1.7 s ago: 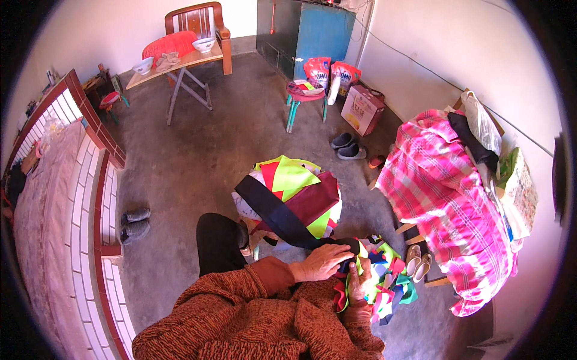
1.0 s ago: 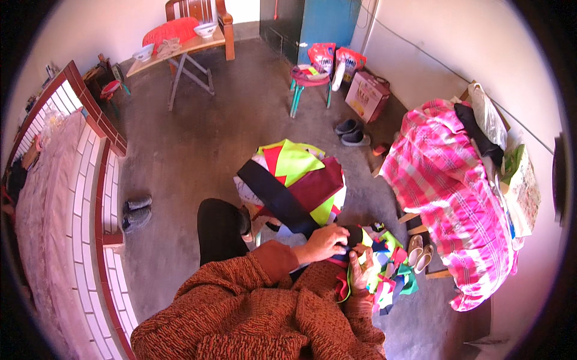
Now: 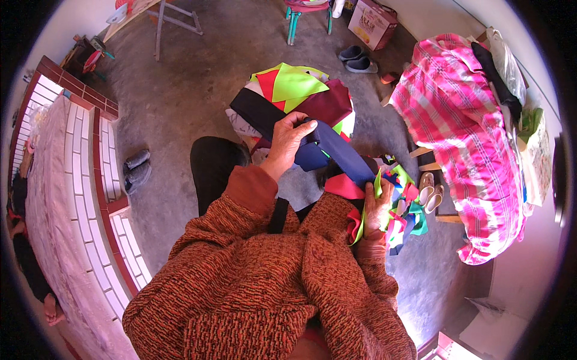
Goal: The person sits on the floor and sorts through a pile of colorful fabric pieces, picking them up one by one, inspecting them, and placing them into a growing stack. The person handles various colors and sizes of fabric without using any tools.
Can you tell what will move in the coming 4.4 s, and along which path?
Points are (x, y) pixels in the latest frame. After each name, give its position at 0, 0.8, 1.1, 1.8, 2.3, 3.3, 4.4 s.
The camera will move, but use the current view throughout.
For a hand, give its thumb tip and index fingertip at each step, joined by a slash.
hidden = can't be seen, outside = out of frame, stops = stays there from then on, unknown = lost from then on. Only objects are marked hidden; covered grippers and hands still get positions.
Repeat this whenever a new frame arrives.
navy fabric strip: (334, 150) (358, 187) (360, 188) (316, 126) (276, 124) (280, 132) (282, 132)
red rectangular fabric piece: (343, 186) hidden hidden (330, 165) (305, 179) stops
left hand: (315, 124)/(313, 121) (351, 189)/(354, 178) (355, 195)/(362, 180) (309, 89)/(319, 86) (243, 80)/(244, 78) (269, 102)/(259, 83) (268, 102)/(256, 85)

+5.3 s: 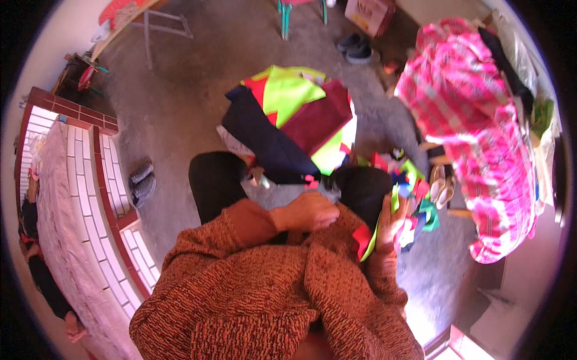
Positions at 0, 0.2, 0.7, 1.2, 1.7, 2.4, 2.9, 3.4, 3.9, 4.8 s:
red rectangular fabric piece: (311, 183) hidden hidden hidden hidden hidden (330, 185) (337, 189) (350, 196) (365, 208)
large neon green fabric piece: (375, 232) (373, 236) (395, 212) (401, 220) (402, 217) (396, 208) (375, 225) (375, 227) (379, 225) (370, 236)
left hand: (330, 218)/(332, 211) (316, 196)/(315, 190) (304, 161)/(301, 158) (287, 180)/(283, 179) (293, 193)/(291, 193) (312, 195)/(310, 195) (327, 198)/(328, 195) (327, 222)/(332, 215) (330, 210)/(341, 207) (348, 225)/(367, 216)
right hand: (388, 198)/(394, 195) (384, 199)/(390, 197) (392, 206)/(395, 203) (397, 213)/(397, 213) (398, 210)/(400, 212) (392, 204)/(393, 205) (384, 192)/(389, 190) (388, 194)/(397, 192) (392, 195)/(400, 190) (369, 201)/(369, 175)

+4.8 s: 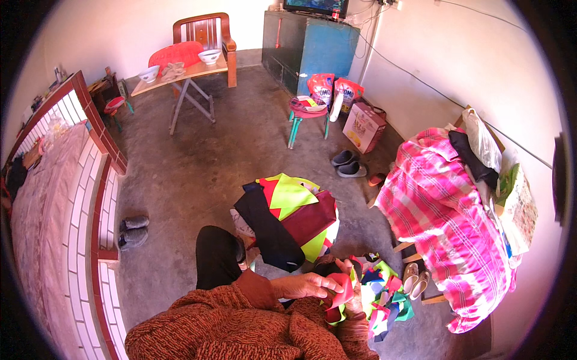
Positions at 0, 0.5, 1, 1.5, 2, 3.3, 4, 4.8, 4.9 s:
red rectangular fabric piece: (340, 287) (335, 281) (327, 279) (324, 276) (318, 270) (276, 206) (277, 210) (275, 204) (271, 202)
large neon green fabric piece: (343, 309) (336, 306) (329, 306) (329, 306) (332, 299) stops
left hand: (325, 297)/(341, 291) (324, 286)/(336, 269) (324, 294)/(334, 267) (327, 285)/(328, 271) (316, 266)/(315, 264) (264, 187)/(267, 187) (278, 207)/(267, 189) (288, 212)/(274, 189) (298, 223)/(289, 202)
right hand: (344, 281)/(345, 263) (338, 281)/(340, 273) (321, 283)/(326, 274) (320, 285)/(324, 276) (321, 281)/(327, 271) (327, 280)/(328, 279) stops

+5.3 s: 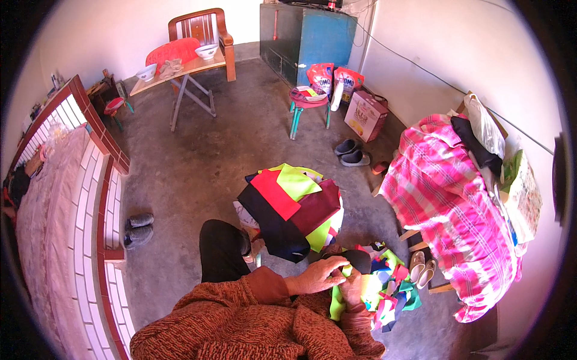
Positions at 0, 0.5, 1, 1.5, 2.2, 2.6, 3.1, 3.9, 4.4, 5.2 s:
large neon green fabric piece: (339, 295) (338, 296) (337, 295) (332, 263) (302, 199) (276, 151) (288, 181) stops
small neon green fabric strip: (326, 284) (325, 285) (324, 286) (321, 280) (338, 286) (338, 285) (337, 285) (336, 283) (344, 282) (351, 279)
left hand: (341, 279)/(347, 260) (337, 275)/(338, 266) (338, 272)/(339, 267) (320, 240)/(324, 239) (286, 175)/(287, 176) (291, 161)/(287, 160) (301, 211)/(305, 199) (301, 217)/(304, 202) (345, 289)/(352, 266) (344, 292)/(342, 279)
right hand: (334, 270)/(335, 267) (333, 278)/(333, 272) (328, 279)/(332, 271) (340, 279)/(345, 277) (344, 277)/(348, 276) (344, 276)/(348, 274) (344, 275)/(348, 275) (341, 274)/(345, 273) (357, 272)/(361, 273) (374, 272)/(374, 274)

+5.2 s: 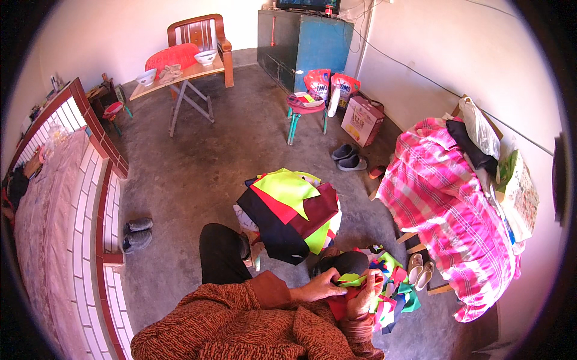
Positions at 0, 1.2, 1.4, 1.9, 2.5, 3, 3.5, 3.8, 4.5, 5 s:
small neon green fabric strip: (350, 280) (337, 277) (336, 277) (349, 273) (341, 267) (344, 265) (349, 267) (361, 263) (357, 269) (355, 270)
rounded red fabric piece: (339, 304) (339, 306) (338, 306) (342, 295) (347, 291) (348, 291) (348, 289) (346, 280) (318, 221) (314, 200)
small dark green fabric scrap: hidden hidden hidden hidden (340, 276) (345, 272) (348, 274) (349, 275) stops
left hand: (343, 293)/(341, 281) (341, 300)/(343, 290) (342, 297)/(343, 289) (337, 282)/(340, 278) (331, 274)/(336, 261) (345, 296)/(345, 282) (340, 296)/(340, 291) (331, 275)/(334, 276) (314, 205)/(319, 192) (313, 210)/(312, 193)
right hand: (373, 272)/(372, 275) (348, 272)/(350, 272) (343, 276)/(345, 273) (344, 276)/(349, 269) (355, 273)/(356, 267) (356, 272)/(360, 265) (355, 275)/(363, 268) (368, 269)/(372, 264) (365, 275)/(371, 269) (364, 275)/(370, 269)

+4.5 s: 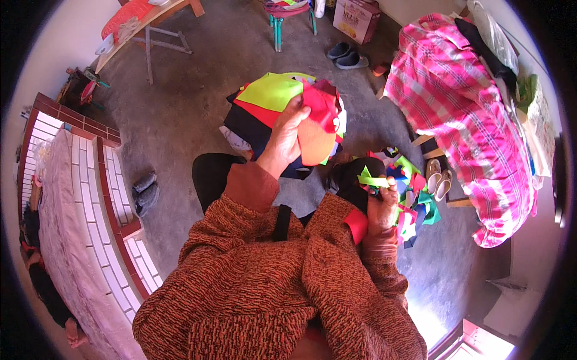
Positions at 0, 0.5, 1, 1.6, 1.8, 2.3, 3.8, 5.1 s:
small neon green fabric strip: (372, 180) (370, 181) (367, 181) (365, 183) (361, 185) (361, 183) (288, 98) (303, 120)
rounded red fabric piece: (316, 126) (311, 103) (311, 100) (309, 99) (308, 104) stops
small dark green fabric scrap: (370, 190) (369, 190) (366, 190) hidden hidden hidden (359, 201) (349, 184)
left hand: (309, 107)/(313, 91) (312, 114)/(307, 95) (313, 117)/(309, 101) (312, 117)/(309, 98) (351, 156)/(348, 129) (356, 187)/(355, 183) (296, 104)/(293, 93) (343, 183)/(347, 180)
right hand: (383, 186)/(389, 179) (381, 186)/(387, 179) (376, 184)/(381, 178) (375, 181)/(376, 175) (371, 182)/(372, 177) (364, 185)/(364, 176) (367, 179)/(366, 176) (394, 181)/(369, 165)

